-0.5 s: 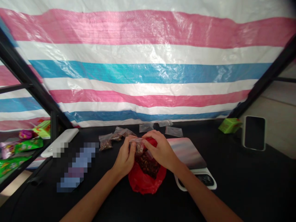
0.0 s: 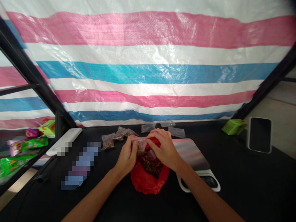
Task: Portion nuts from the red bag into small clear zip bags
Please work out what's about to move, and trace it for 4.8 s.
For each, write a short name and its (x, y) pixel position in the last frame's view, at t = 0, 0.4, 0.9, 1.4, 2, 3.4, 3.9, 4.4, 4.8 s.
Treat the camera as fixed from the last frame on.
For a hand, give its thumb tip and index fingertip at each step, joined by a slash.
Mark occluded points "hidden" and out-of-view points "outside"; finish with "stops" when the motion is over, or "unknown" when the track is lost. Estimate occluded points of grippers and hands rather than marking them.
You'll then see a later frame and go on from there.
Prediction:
small clear zip bag: (141, 145) (142, 147) (143, 149) (143, 149) (116, 136) hidden (119, 140) stops
small clear zip bag: (177, 132) (177, 132) (177, 132) (177, 132) (173, 132) (125, 140) (139, 147) (128, 138) (140, 148)
red plastic bag of nuts: (150, 171) (150, 171) (150, 171) (150, 171) (150, 171) (150, 171) (155, 160) (152, 152) (157, 153)
small clear plastic scoop cup: hidden hidden hidden hidden (155, 156) (152, 152) (155, 147) (157, 144) (155, 141)
left hand: (136, 141)/(140, 141) (137, 142)/(140, 143) (139, 144)/(142, 142) (141, 146)/(143, 147) (120, 130)/(117, 128) (132, 138)/(131, 137) (149, 155)/(141, 148) (139, 142)/(132, 137) (144, 155)/(139, 145)
right hand: (148, 140)/(146, 140) (146, 142)/(145, 141) (145, 143)/(144, 144) (145, 145)/(144, 144) (174, 129)/(175, 134) (150, 157)/(151, 151) (157, 146)/(158, 140) (156, 148)/(159, 144) (151, 154)/(156, 152)

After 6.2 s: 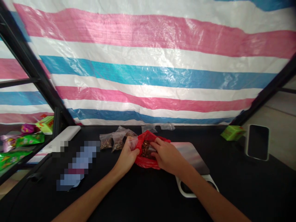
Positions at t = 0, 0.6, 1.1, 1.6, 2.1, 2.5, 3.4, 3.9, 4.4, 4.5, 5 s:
small clear zip bag: (133, 144) (131, 143) (133, 144) (133, 143) (134, 141) (138, 148) (138, 152) (134, 146) (134, 146) (132, 146) (132, 145)
red plastic bag of nuts: (148, 150) (147, 151) (149, 153) (150, 154) (152, 158) (152, 158) (152, 158) (152, 158) (150, 157) (150, 156) (149, 150)
small clear plastic scoop cup: (152, 147) (152, 148) (151, 152) (152, 152) (152, 140) (148, 145) (143, 149) (152, 143) (153, 145) (154, 144) (154, 142)
left hand: (138, 151)/(137, 142) (138, 152)/(140, 142) (141, 154)/(140, 142) (140, 152)/(138, 141) (138, 141)/(138, 132) (142, 149)/(142, 143) (144, 153)/(145, 144) (141, 146)/(135, 140) (137, 150)/(136, 145) (136, 148)/(135, 144) (135, 143)/(135, 140)
right hand: (154, 152)/(150, 147) (156, 153)/(152, 148) (155, 158)/(149, 154) (153, 156)/(147, 151) (154, 145)/(149, 137) (149, 151)/(144, 140) (150, 155)/(139, 150) (158, 145)/(149, 138) (162, 149)/(152, 141) (163, 150)/(152, 142) (162, 149)/(153, 140)

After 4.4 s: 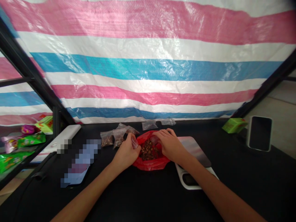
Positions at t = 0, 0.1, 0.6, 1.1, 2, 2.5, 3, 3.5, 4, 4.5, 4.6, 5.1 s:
small clear zip bag: (135, 142) (133, 142) (132, 141) (133, 141) (132, 140) (135, 142) (135, 155) (133, 156) (127, 135) (139, 148) stops
red plastic bag of nuts: (151, 152) (150, 152) (150, 146) (148, 148) (148, 149) (148, 149) (149, 147) (147, 146) (149, 142) stops
small clear plastic scoop cup: (154, 140) (155, 140) (155, 137) (151, 141) (157, 140) (158, 143) (152, 149) (150, 146) (150, 142) (145, 143) stops
left hand: (138, 146)/(136, 141) (137, 144)/(136, 141) (136, 139)/(136, 136) (140, 140)/(138, 133) (140, 140)/(140, 133) (140, 142)/(140, 135) (145, 147)/(142, 135) (143, 143)/(141, 137) (133, 134)/(128, 123) (145, 149)/(144, 130) (144, 150)/(144, 131) (148, 149)/(146, 139)
right hand: (163, 144)/(153, 137) (164, 145)/(153, 137) (163, 144)/(153, 135) (155, 146)/(150, 140) (162, 143)/(154, 137) (163, 147)/(155, 139) (156, 154)/(152, 150) (152, 151)/(148, 144) (153, 146)/(150, 139) (149, 149)/(142, 140) stops

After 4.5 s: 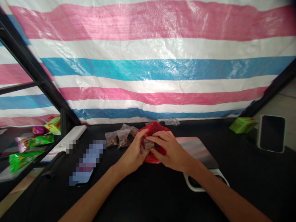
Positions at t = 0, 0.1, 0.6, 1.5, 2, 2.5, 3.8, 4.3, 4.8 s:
small clear zip bag: (144, 149) (145, 150) (145, 149) (136, 144) (137, 149) (137, 153) (135, 139) (145, 148) (139, 143)
red plastic bag of nuts: (154, 143) (154, 143) (154, 143) (154, 143) (153, 145) (155, 147) (158, 151) stops
small clear plastic scoop cup: (149, 144) (149, 146) (148, 146) (154, 146) (155, 150) (153, 148) (151, 139) (148, 145) (160, 133)
left hand: (149, 149)/(148, 130) (149, 151)/(149, 132) (153, 150)/(150, 139) (142, 139)/(135, 141) (145, 146)/(136, 137) (143, 148)/(138, 140) (142, 137)/(137, 132) (152, 148)/(148, 142) (149, 142)/(143, 137)
right hand: (153, 150)/(146, 141) (153, 152)/(146, 143) (153, 150)/(146, 142) (162, 145)/(155, 143) (158, 155)/(153, 149) (156, 153)/(153, 144) (155, 145)/(151, 137) (157, 147)/(145, 140) (164, 139)/(160, 130)

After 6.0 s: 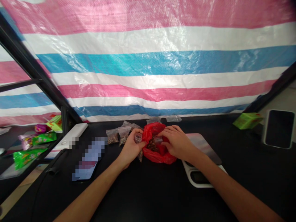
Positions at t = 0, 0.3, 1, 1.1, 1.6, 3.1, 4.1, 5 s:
small clear zip bag: (139, 144) (139, 145) (139, 146) (139, 145) (134, 135) (136, 141) (179, 135) (196, 146)
left hand: (147, 143)/(144, 135) (147, 142)/(144, 135) (147, 141)/(145, 135) (147, 141)/(144, 134) (141, 133)/(136, 127) (144, 137)/(137, 129) (148, 142)/(144, 130) (147, 145)/(151, 136)
right hand: (163, 142)/(158, 139) (161, 145)/(156, 141) (159, 147)/(154, 143) (159, 147)/(153, 141) (161, 142)/(155, 135) (159, 144)/(154, 138) (178, 141)/(175, 138) (187, 132)/(191, 134)

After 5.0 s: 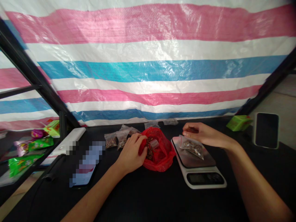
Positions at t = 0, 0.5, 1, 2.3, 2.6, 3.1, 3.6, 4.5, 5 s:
small clear zip bag: (191, 147) (192, 147) (185, 139) (190, 148) (190, 147) (190, 147) (189, 147) (149, 147) (148, 149)
left hand: (144, 148)/(149, 139) (141, 143)/(143, 139) (139, 140)/(141, 142) (138, 139)/(140, 141) (137, 139)/(139, 141) (137, 138)/(139, 141) (139, 139)/(142, 141) (141, 140)/(145, 143) (142, 142)/(144, 146)
right hand: (183, 134)/(187, 136) (188, 145)/(187, 139) (180, 141)/(181, 138) (190, 152)/(178, 136) (191, 153)/(179, 137) (192, 155)/(177, 138) (184, 151)/(174, 138) (157, 139)/(157, 134) (156, 142)/(154, 131)

